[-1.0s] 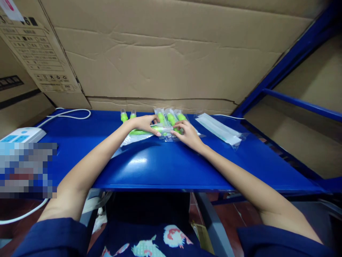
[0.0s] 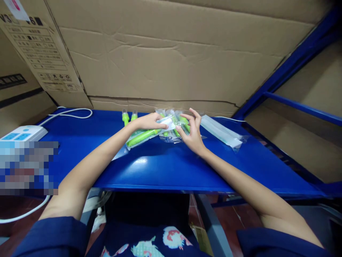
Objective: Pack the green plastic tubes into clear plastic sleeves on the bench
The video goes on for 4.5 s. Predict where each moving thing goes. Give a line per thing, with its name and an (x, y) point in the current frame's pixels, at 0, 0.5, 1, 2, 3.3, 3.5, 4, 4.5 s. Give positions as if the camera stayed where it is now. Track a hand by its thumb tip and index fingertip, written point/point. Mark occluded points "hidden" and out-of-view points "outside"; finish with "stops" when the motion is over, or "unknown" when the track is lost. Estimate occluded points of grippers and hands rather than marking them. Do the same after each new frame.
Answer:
clear plastic sleeve: (146, 137) (147, 137) (146, 139) (146, 141) (148, 142) (148, 143) (154, 134) (152, 131)
left hand: (168, 128)/(160, 129) (165, 131)/(160, 131) (165, 133)/(158, 132) (166, 138)/(159, 135) (174, 136)/(168, 135) (173, 137)/(166, 136) (168, 129)/(163, 127) (162, 133)/(156, 129)
right hand: (176, 127)/(179, 116) (176, 125)/(173, 122) (174, 128)/(169, 125) (168, 135)/(164, 133) (168, 136)/(165, 131) (170, 134)/(166, 131) (175, 130)/(173, 127) (172, 131)/(171, 117)

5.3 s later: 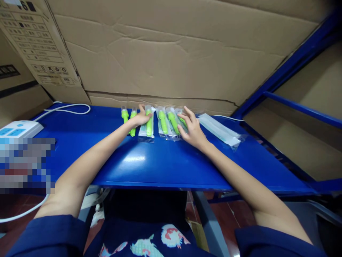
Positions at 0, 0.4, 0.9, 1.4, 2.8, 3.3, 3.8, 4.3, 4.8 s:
green plastic tube with clear cap: (149, 121) (154, 123) (158, 123) stops
clear plastic sleeve: (147, 126) (153, 126) (157, 126) stops
green plastic tube with clear cap: (133, 119) (133, 119) (133, 119) (133, 124) (137, 109) (146, 115) (168, 127) (168, 134) (171, 120)
clear plastic sleeve: (220, 131) (220, 131) (218, 129) (214, 130) (174, 110) (154, 120) (155, 119) (155, 120) (152, 120)
left hand: (151, 113)/(146, 107) (152, 119)/(149, 114) (140, 117)/(132, 110) (135, 123)/(128, 127) (134, 111)/(131, 117) (144, 117)/(140, 122) (156, 131)/(153, 127) (155, 135)/(156, 129) (138, 127)/(136, 112)
right hand: (178, 126)/(176, 115) (178, 127)/(175, 120) (204, 124)/(212, 117) (212, 125)/(210, 119) (184, 116)/(182, 120) (169, 136)/(163, 135) (174, 125)/(171, 120) (165, 142)/(163, 132) (173, 128)/(173, 123)

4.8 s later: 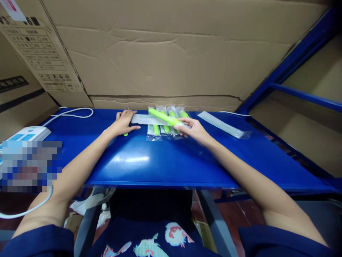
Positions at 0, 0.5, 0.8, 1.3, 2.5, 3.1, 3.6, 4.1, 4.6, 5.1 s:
green plastic tube with clear cap: (167, 119) (174, 115) (173, 116) (170, 121) (172, 121) (170, 126) (169, 128) (167, 125) (166, 129) (162, 128)
clear plastic sleeve: (152, 120) (152, 118) (151, 118) (140, 121) (127, 119) (128, 122) (127, 123) (132, 127) (136, 125) (135, 127)
left hand: (140, 127)/(137, 112) (135, 121)/(139, 119) (130, 115)/(137, 115) (117, 117)/(126, 119) (144, 124)/(141, 116) (145, 124)/(143, 119) (142, 118)/(138, 124) (151, 130)/(149, 117) (151, 132)/(157, 121) (149, 128)/(155, 121)
right hand: (173, 127)/(173, 122) (178, 122)/(180, 120) (177, 123)/(179, 120) (175, 126)/(176, 123) (177, 128)/(177, 124) (175, 132)/(174, 126) (176, 134)/(173, 128) (173, 132)/(174, 123) stops

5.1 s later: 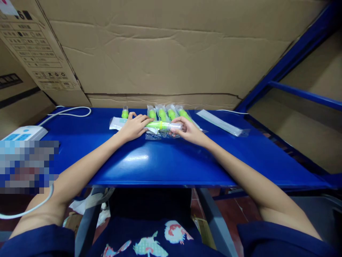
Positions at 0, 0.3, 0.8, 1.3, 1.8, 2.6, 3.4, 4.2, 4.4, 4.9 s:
green plastic tube with clear cap: (161, 126) (158, 127) (153, 127) (152, 127) (152, 126) (152, 126) (151, 126) (149, 127) (146, 131) (144, 130)
clear plastic sleeve: (134, 126) (135, 128) (135, 128) (138, 129) (140, 128) (142, 128) (143, 128) (142, 129) stops
left hand: (148, 127)/(154, 120) (151, 129)/(154, 122) (152, 129)/(153, 122) (156, 129)/(156, 121) (157, 128)/(158, 120) (151, 127)/(153, 120) (152, 130)/(152, 123) (151, 131)/(152, 123) stops
right hand: (171, 130)/(170, 123) (170, 127)/(171, 126) (169, 129)/(166, 123) (168, 130)/(166, 123) (167, 133)/(168, 118) (171, 126)/(177, 124) (171, 127)/(169, 126) (170, 128)/(169, 130) (170, 131)/(168, 131) (168, 133)/(167, 134)

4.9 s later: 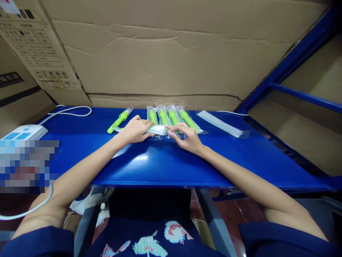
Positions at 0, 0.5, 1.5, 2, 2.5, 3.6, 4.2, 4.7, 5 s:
green plastic tube with clear cap: (144, 131) (143, 132) (142, 136) (142, 135) (142, 136) (142, 136) (148, 135) (152, 135) (157, 135)
clear plastic sleeve: (142, 131) (141, 133) (141, 136) (141, 136) (141, 136) (141, 136) (147, 136) (151, 136) (156, 137)
left hand: (153, 133)/(153, 126) (155, 134)/(155, 126) (152, 140)/(162, 135) (152, 140)/(157, 132) (155, 144)/(162, 133) (159, 139)/(165, 136) (161, 145)/(166, 124) (160, 141)/(161, 126) (165, 141)/(165, 127)
right hand: (169, 133)/(168, 135) (167, 137)/(165, 135) (168, 133)/(167, 128) (162, 140)/(160, 136) (162, 141)/(162, 136) (162, 132)/(168, 132) (164, 137)/(168, 127) (170, 123)/(169, 133) (173, 120)/(174, 130)

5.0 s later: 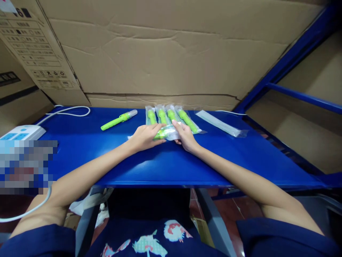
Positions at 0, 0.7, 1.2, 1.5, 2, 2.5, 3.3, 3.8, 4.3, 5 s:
green plastic tube with clear cap: (156, 135) (157, 135) (145, 119) (134, 120) (139, 119) stops
clear plastic sleeve: (155, 136) (156, 136) (146, 120) (135, 122) stops
clear plastic sleeve: (221, 124) (221, 124) (221, 124) (221, 124) (221, 124) (221, 124) (221, 124) (217, 121) (215, 120) (205, 102)
left hand: (164, 140)/(164, 126) (164, 140)/(161, 124) (148, 123)/(143, 114) (137, 117)/(133, 113) (142, 126)/(139, 113) (144, 131)/(140, 120) (133, 118)/(129, 115) (130, 121)/(121, 122) (128, 120)/(120, 122) (123, 118)/(116, 119)
right hand: (171, 120)/(172, 130) (174, 120)/(178, 129) (195, 103)/(176, 114) (190, 105)/(174, 116) (186, 107)/(175, 121) (183, 109)/(174, 123) (211, 98)/(203, 107) unknown

